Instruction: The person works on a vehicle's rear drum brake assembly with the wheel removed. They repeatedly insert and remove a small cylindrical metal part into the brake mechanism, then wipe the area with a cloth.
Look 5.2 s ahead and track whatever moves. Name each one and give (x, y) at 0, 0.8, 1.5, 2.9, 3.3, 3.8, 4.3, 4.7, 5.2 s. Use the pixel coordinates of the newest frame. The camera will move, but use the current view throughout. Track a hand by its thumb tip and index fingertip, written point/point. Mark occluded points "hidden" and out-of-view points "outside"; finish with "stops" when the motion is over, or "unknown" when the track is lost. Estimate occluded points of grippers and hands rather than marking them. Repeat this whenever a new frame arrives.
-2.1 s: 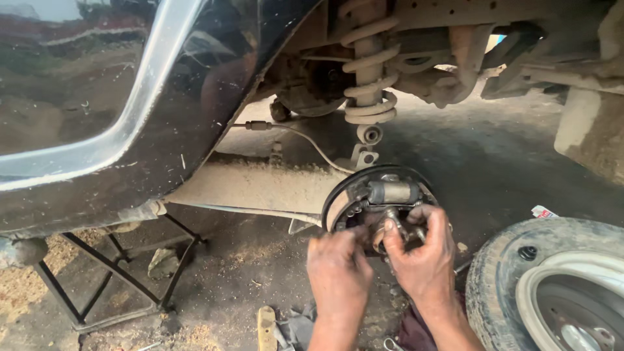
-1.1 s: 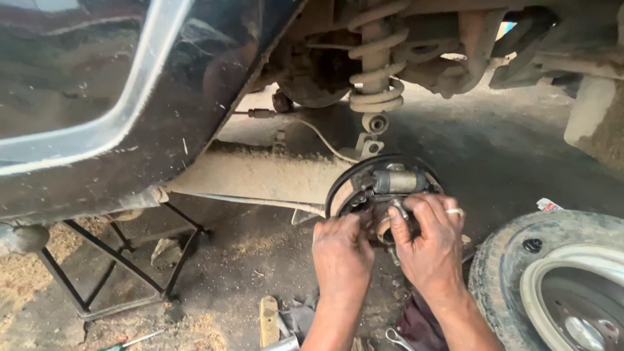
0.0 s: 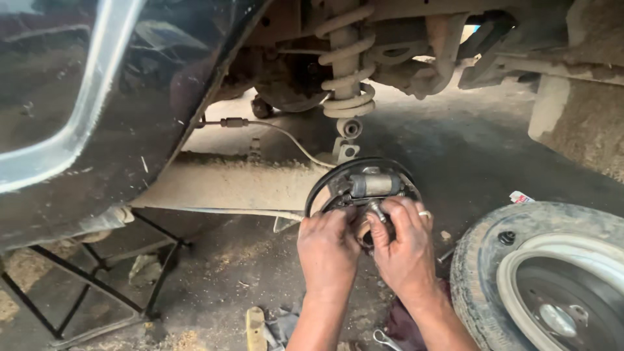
left hand: (345, 226)/(350, 215) (335, 238)/(339, 229) (331, 242)/(334, 234) (337, 238)/(339, 226) (338, 226)/(343, 216) (336, 228)/(339, 223) (339, 237)/(339, 229) (343, 236)/(347, 226) (338, 228)/(340, 220)
right hand: (369, 217)/(382, 206) (362, 217)/(375, 211) (360, 219)/(370, 209) (366, 215)/(379, 210) (366, 216)/(378, 210) (366, 215)/(379, 209) (369, 216)/(377, 207) stops

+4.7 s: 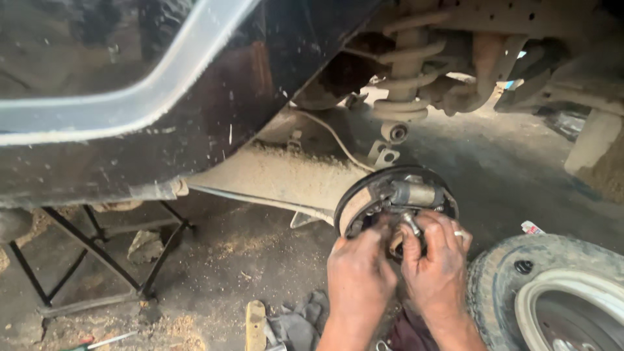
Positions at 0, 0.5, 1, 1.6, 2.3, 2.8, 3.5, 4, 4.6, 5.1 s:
left hand: (377, 248)/(383, 239) (370, 240)/(373, 232) (367, 255)/(376, 239) (369, 252)/(376, 244) (367, 255)/(374, 245) (367, 231)/(370, 231) (371, 244)/(377, 240) (382, 234)/(379, 229) (379, 234)/(381, 232) (386, 231)/(386, 230)
right hand: (406, 229)/(417, 223) (404, 229)/(414, 221) (406, 227)/(416, 224) (405, 228)/(417, 223) (408, 228)/(418, 221) (407, 227)/(420, 224) (407, 224)/(421, 220) (407, 227)/(421, 220) (419, 225)/(426, 223) (422, 225)/(428, 225)

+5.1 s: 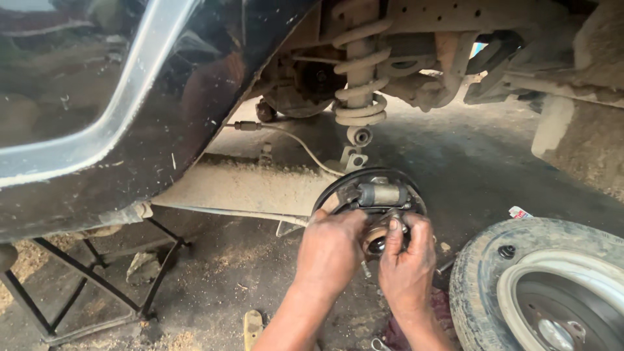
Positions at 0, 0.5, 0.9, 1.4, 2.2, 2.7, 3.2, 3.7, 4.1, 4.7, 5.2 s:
small silver-grey metal piece: hidden hidden (478, 227) (433, 229) (399, 223) (414, 231) (428, 239) (405, 238) hidden hidden hidden
left hand: (360, 231)/(360, 230) (346, 250)/(340, 231) (344, 248)/(352, 266) (359, 238)/(341, 251) (363, 152)/(352, 157) (357, 153)/(348, 162) (358, 151)/(349, 160) (383, 230)/(389, 198) (375, 246)/(374, 214) (362, 249)/(362, 223) (362, 250)/(356, 223)
right hand: (394, 223)/(401, 222) (419, 229)/(420, 240) (462, 223)/(446, 232) (438, 237)/(432, 221) (408, 229)/(404, 221) (398, 225)/(395, 219) (431, 247)/(424, 226) (405, 239)/(410, 232) (400, 232)/(402, 224) (392, 234)/(394, 225) (433, 321)/(431, 316)

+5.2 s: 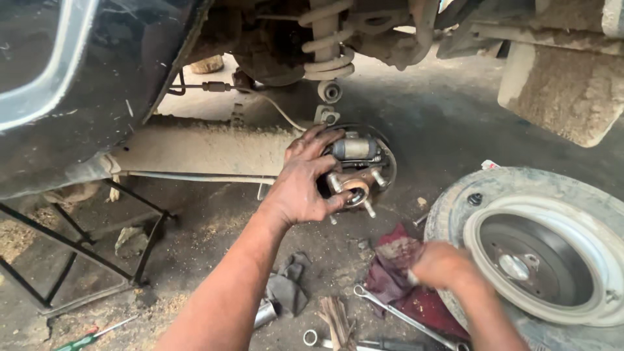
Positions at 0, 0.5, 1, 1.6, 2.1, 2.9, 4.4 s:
grey cloth: (287, 285) (287, 285) (334, 276) (395, 172) (404, 193) (375, 213) hidden
left hand: (343, 200)/(336, 174) (329, 194)/(340, 172) (329, 194)/(342, 174) (342, 198)/(348, 175) (339, 201)/(342, 174) (342, 202)/(339, 176) (329, 200)/(311, 171)
right hand: (416, 263)/(416, 260) (332, 342)/(339, 334) (344, 245)/(345, 245) (354, 189)/(352, 181) (426, 175)/(419, 171) (396, 191)/(390, 183) (438, 237)/(431, 232)

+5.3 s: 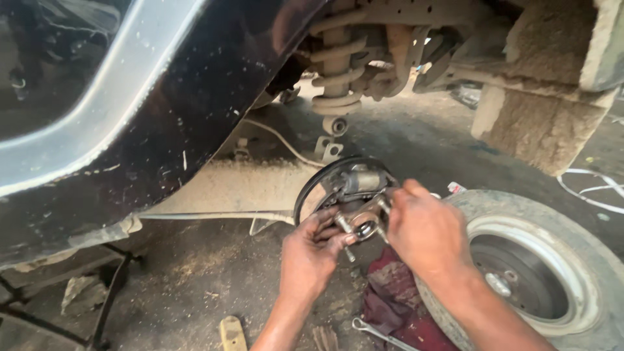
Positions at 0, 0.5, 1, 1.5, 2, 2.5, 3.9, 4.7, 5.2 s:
wheel hub with four studs: (364, 226) (360, 228) (355, 226) (349, 226) (357, 226) (344, 220) (356, 223) (371, 215) (370, 222)
small silver-grey metal piece: hidden hidden hidden hidden hidden hidden (335, 219) (407, 284) hidden
left hand: (349, 237)/(339, 211) (349, 236)/(339, 210) (351, 236)/(344, 211) (350, 238)/(343, 213) (345, 235)/(334, 207) (347, 230)/(335, 201) (350, 233)/(344, 213) (351, 222)/(342, 198) (346, 235)/(340, 204)
right hand: (399, 202)/(398, 198) (377, 217)/(374, 207) (370, 213)/(369, 204) (365, 217)/(364, 213) (378, 215)/(378, 201) (369, 219)/(365, 199) (352, 218)/(346, 211) (402, 290)/(406, 283) outside

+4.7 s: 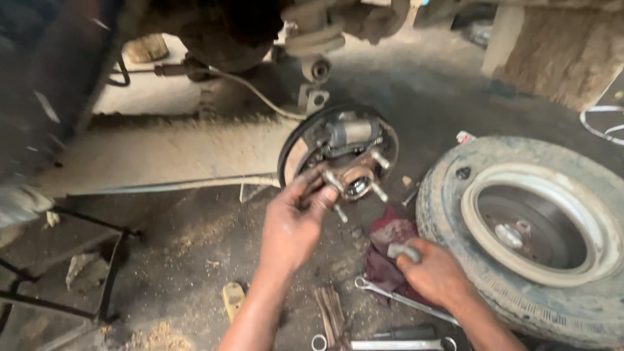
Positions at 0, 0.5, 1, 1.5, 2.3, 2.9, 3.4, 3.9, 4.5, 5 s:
wheel hub with four studs: (356, 182) (355, 190) (348, 190) (337, 186) (348, 193) stops
left hand: (333, 191)/(324, 167) (330, 205)/(322, 173) (326, 207)/(313, 173) (316, 204)/(304, 169) (340, 212)/(321, 172) (338, 202)/(331, 177) (340, 199)/(332, 177) (343, 193)/(334, 163) stops
right hand: (398, 259)/(402, 251) outside/(347, 350) (550, 316)/(553, 318) (523, 331)/(528, 333) (417, 215)/(417, 223) (369, 189)/(370, 183) (367, 193)/(369, 189) (369, 194)/(375, 192) (364, 193)/(369, 197) (361, 193)/(367, 193)

